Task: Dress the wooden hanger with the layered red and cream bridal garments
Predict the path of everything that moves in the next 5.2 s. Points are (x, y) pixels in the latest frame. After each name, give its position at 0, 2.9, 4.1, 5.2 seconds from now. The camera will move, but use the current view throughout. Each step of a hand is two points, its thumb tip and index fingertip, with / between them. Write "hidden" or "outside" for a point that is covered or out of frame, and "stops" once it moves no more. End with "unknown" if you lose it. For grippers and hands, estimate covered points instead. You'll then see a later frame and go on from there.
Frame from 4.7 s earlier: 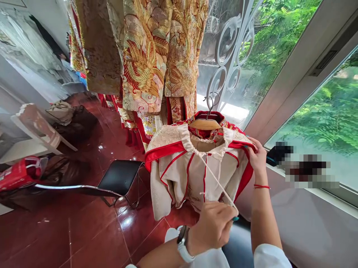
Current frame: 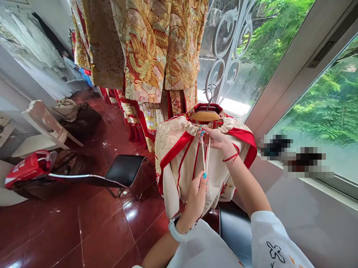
left hand: (208, 176)/(207, 187) (206, 141)/(201, 149) (199, 140)/(195, 148) (182, 121)/(189, 116)
right hand: (196, 131)/(201, 133) (196, 130)/(196, 137) (206, 140)/(196, 135) (214, 141)/(206, 138)

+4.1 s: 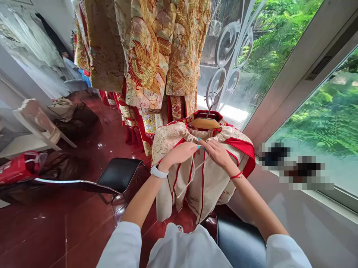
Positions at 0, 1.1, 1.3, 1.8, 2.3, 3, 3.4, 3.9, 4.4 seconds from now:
left hand: (199, 147)/(195, 156) (183, 129)/(190, 124) (132, 140)/(131, 137) (123, 154)/(118, 151) unknown
right hand: (206, 148)/(196, 142) (214, 149)/(206, 146) (217, 154)/(209, 151) (229, 141)/(222, 138) (227, 141)/(220, 140) (229, 143)/(220, 141) (228, 150)/(217, 147) (221, 137)/(217, 135) (207, 142)/(204, 145)

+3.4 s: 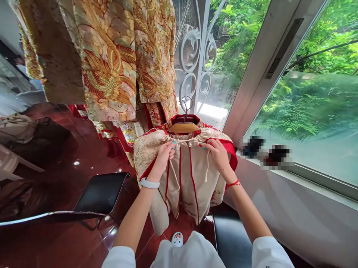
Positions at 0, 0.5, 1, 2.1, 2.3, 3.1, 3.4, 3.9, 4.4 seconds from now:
left hand: (178, 144)/(172, 149) (185, 153)/(185, 149) (192, 147)/(193, 140) (180, 145)/(178, 147) (180, 144)/(179, 146) (178, 152)/(179, 153) (160, 149)/(162, 142) (142, 139)/(141, 141) (139, 142)/(139, 139)
right hand: (210, 149)/(200, 148) (200, 139)/(197, 137) (186, 147)/(185, 149) (201, 138)/(198, 142) (202, 135)/(199, 143) (208, 143)/(214, 146) (219, 139)/(220, 133) (221, 133)/(223, 135) (225, 139)/(226, 139)

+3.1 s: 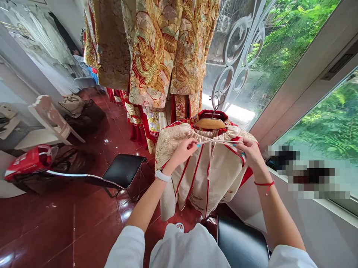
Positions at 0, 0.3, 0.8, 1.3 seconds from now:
left hand: (200, 147)/(201, 148) (184, 141)/(186, 135) (168, 128)/(166, 130) (164, 131)/(164, 128)
right hand: (233, 144)/(239, 149) (246, 142)/(248, 136) (248, 137)/(250, 139) (251, 144)/(252, 144)

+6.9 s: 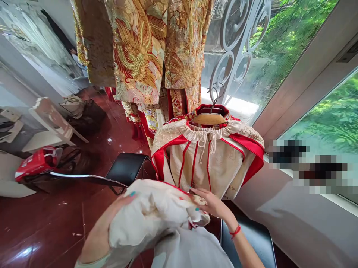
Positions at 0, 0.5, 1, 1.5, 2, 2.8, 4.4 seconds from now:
cream drawstring skirt with red trim: (206, 158) (205, 166) (202, 166) (211, 162) (218, 167) stops
gold embroidered cream jacket: (154, 212) (157, 193) (159, 174) (162, 155) (161, 160) (162, 159) (172, 158)
right hand: (203, 198)/(192, 187) (183, 128)/(181, 123) (185, 128)/(182, 127) (191, 129)/(178, 125) (184, 118)/(189, 131) (209, 122)/(204, 129) (194, 128)/(187, 120)

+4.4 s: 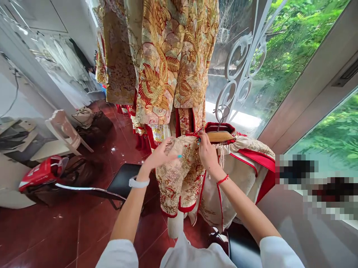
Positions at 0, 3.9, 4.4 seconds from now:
gold embroidered cream jacket: (179, 173) (188, 157) (187, 152)
left hand: (177, 151)/(175, 138) (198, 143)/(201, 130) (249, 157)/(261, 153)
right hand: (201, 143)/(194, 135) (253, 158)/(251, 146) (269, 149)/(267, 127)

